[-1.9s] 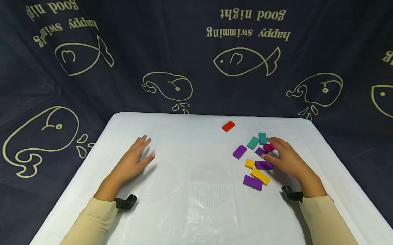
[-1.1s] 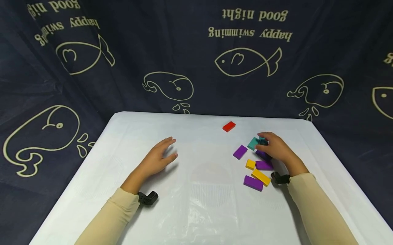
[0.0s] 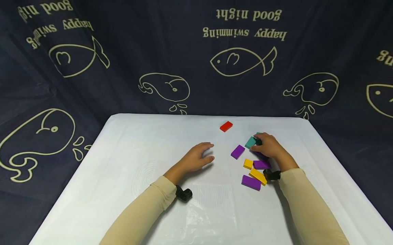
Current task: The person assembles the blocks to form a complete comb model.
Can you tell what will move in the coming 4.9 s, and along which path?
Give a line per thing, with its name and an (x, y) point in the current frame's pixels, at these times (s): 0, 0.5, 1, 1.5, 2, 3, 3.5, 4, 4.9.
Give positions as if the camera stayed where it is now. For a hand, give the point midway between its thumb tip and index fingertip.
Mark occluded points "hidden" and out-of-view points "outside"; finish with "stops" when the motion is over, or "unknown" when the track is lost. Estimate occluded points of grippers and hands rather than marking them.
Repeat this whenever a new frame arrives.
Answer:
purple rectangular block: (238, 152) (238, 152) (238, 152) (238, 151) (238, 152) (232, 153) (214, 145) (213, 145) (195, 131)
left hand: (214, 152) (226, 156) (236, 155) (240, 150) (241, 153) (233, 153) (216, 146) (213, 146) (196, 131)

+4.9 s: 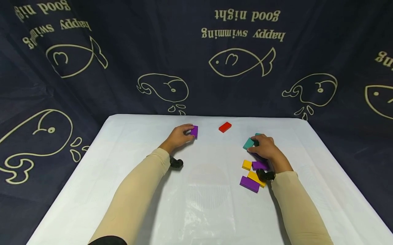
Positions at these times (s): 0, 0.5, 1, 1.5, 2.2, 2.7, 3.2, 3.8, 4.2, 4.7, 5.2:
teal rectangular block: (249, 144) (249, 143) (249, 143) (248, 144) (249, 142) (236, 140) (218, 141) (200, 146) (196, 148) stops
right hand: (252, 144) (252, 144) (252, 143) (251, 144) (251, 142) (238, 140) (220, 141) (201, 145) (196, 148) stops

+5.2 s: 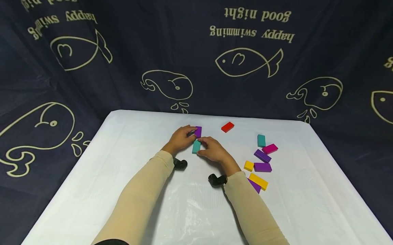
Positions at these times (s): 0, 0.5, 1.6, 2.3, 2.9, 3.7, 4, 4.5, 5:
left hand: (196, 132) (197, 132) (197, 132) (195, 136) (196, 142) stops
right hand: (198, 147) (198, 145) (199, 143) (200, 143) (202, 143) (227, 149) (244, 161) (256, 178) (253, 186)

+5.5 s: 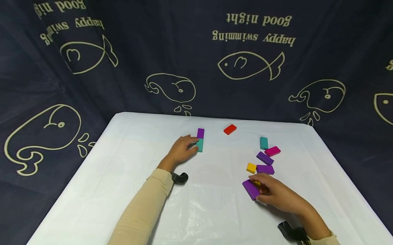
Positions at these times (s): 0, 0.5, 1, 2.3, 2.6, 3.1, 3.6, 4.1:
purple rectangular block: (251, 190) (251, 190) (251, 190) (250, 191) (250, 190) (248, 185) (227, 170) (210, 170)
right hand: (254, 190) (252, 191) (253, 190) (251, 192) (251, 192) (249, 187) (229, 172) (212, 169)

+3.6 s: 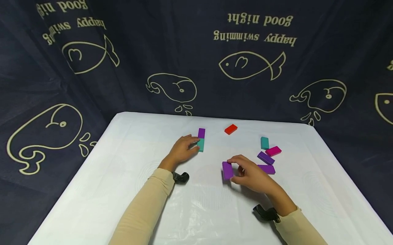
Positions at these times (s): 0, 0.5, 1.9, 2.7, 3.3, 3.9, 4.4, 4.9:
purple rectangular block: (228, 170) (211, 169) (201, 164) (199, 159) stops
right hand: (230, 172) (212, 169) (202, 165) (200, 159) stops

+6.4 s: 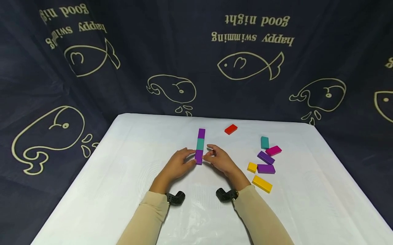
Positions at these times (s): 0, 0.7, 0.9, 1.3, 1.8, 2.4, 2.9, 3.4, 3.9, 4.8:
right hand: (205, 152) (220, 157) (236, 159) (256, 164) (256, 168) (254, 166) stops

